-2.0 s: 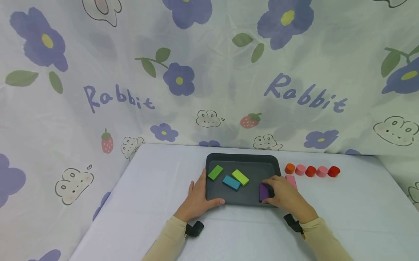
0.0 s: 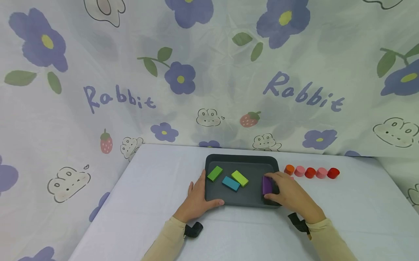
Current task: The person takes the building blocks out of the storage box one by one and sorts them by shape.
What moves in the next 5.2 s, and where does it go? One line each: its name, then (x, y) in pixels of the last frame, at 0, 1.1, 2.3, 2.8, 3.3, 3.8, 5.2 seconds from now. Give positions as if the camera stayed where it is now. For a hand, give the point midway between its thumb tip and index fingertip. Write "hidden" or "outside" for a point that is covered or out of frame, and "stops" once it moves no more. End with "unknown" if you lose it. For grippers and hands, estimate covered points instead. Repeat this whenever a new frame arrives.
purple rectangular block: (267, 186) (280, 178) (295, 179) (300, 181) stops
right hand: (259, 188) (273, 181) (289, 182) (294, 184) (293, 186) (293, 186) (288, 179)

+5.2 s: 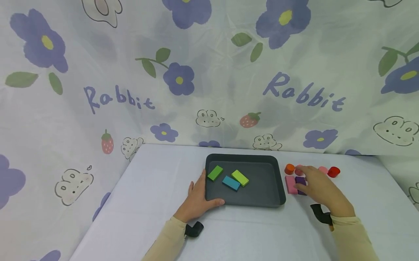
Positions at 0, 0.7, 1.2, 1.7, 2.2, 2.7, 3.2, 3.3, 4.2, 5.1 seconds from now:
right hand: (289, 181) (276, 174) (265, 175) (258, 167) (250, 161) (238, 166) (234, 175) (234, 176) (234, 180) (239, 175)

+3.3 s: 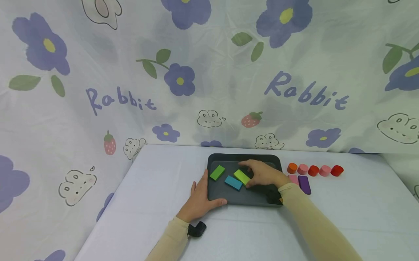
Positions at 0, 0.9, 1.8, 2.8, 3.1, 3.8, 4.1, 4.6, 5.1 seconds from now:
lime rectangular block: (242, 177) (243, 178) (247, 173) (263, 174) (270, 176) (284, 178) (291, 180) (298, 183) (306, 184)
right hand: (236, 176) (236, 180) (240, 175) (255, 176) (263, 178) (277, 181) (283, 183) (292, 187) (299, 187)

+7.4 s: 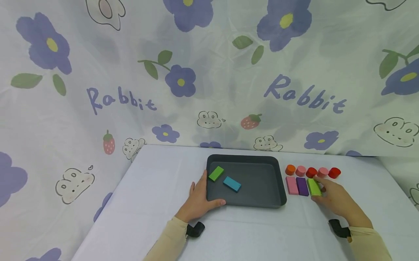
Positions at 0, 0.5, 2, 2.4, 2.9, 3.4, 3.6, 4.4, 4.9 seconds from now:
right hand: (309, 190) (308, 190) (290, 186) (278, 182) (263, 177) (250, 171) (245, 169) (232, 175) (226, 183)

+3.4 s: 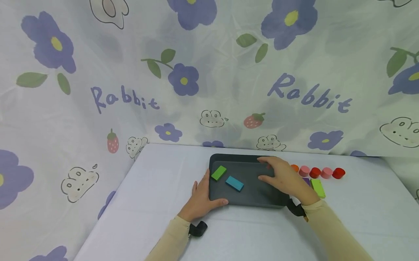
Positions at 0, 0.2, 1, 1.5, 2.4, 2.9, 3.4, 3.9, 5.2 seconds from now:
blue rectangular block: (234, 183) (234, 183) (234, 183) (235, 183) (236, 182) (241, 179) (246, 175) (255, 173) (283, 182)
right hand: (253, 170) (248, 169) (234, 174) (229, 182) (229, 183) (234, 181) (238, 177) (247, 174) (276, 182)

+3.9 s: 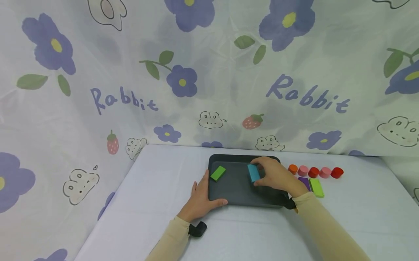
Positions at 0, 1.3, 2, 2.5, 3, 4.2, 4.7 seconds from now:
blue rectangular block: (254, 173) (281, 182) (298, 188) (309, 188) (318, 187) (330, 193) (328, 193)
right hand: (246, 175) (275, 183) (291, 191) (303, 191) (312, 190) (325, 195) (324, 194)

